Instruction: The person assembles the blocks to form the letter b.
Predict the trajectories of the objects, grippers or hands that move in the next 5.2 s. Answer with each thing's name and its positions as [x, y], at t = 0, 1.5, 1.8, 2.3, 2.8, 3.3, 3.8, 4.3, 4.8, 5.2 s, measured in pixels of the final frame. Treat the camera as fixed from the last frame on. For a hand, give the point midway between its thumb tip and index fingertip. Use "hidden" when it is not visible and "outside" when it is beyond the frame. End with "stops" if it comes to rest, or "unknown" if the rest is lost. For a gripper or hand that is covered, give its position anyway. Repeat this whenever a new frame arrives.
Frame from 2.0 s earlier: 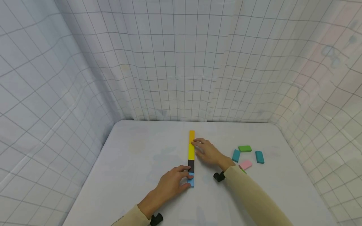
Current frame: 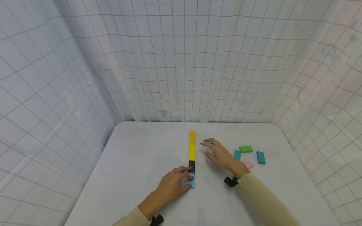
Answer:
teal block: [237, 156] [237, 156] [237, 156] [237, 156] [237, 157] [236, 157] [235, 156] [230, 156] [223, 155] [216, 155]
right hand: [197, 148] [221, 154] [226, 155] [227, 157] [227, 158] [228, 157] [226, 157] [221, 156] [213, 156] [207, 156]

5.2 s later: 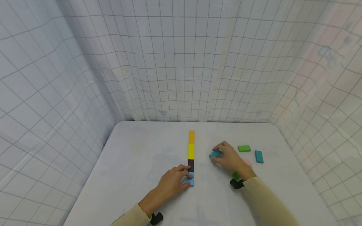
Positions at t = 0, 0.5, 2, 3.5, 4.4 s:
teal block: [215, 154] [209, 152] [204, 152] [200, 151] [200, 152]
right hand: [206, 155] [200, 154] [199, 152] [196, 152] [195, 152]

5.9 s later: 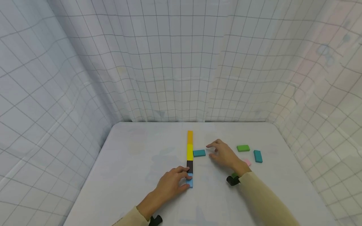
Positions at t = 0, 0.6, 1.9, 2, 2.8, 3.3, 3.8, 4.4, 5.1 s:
right hand: [202, 151] [211, 147] [231, 148] [232, 149] [235, 149] [235, 149] [235, 149] [234, 149] [232, 150]

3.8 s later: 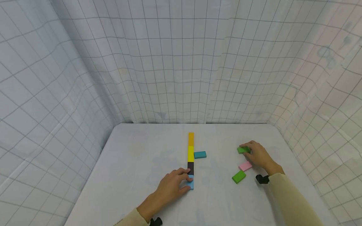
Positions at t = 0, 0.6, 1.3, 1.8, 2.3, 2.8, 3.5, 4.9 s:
green block: [244, 150] [243, 150] [241, 150] [237, 151] [233, 152] [229, 153] [221, 155] [213, 155]
right hand: [236, 151] [235, 151] [233, 152] [230, 152] [226, 152] [222, 153] [214, 155] [206, 156]

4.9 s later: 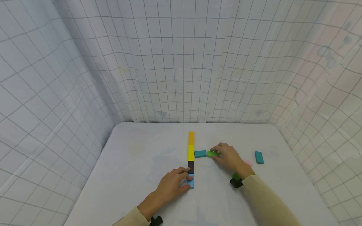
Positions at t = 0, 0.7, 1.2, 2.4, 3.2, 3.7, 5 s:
right hand: [206, 155] [206, 154] [206, 154] [207, 155] [214, 158] [219, 163] [230, 176]

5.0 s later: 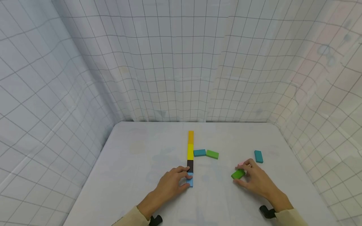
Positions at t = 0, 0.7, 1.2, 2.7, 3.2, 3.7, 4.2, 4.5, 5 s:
green block: [238, 174] [238, 174] [236, 174] [221, 168] stops
right hand: [229, 175] [228, 175] [226, 174] [213, 169] stops

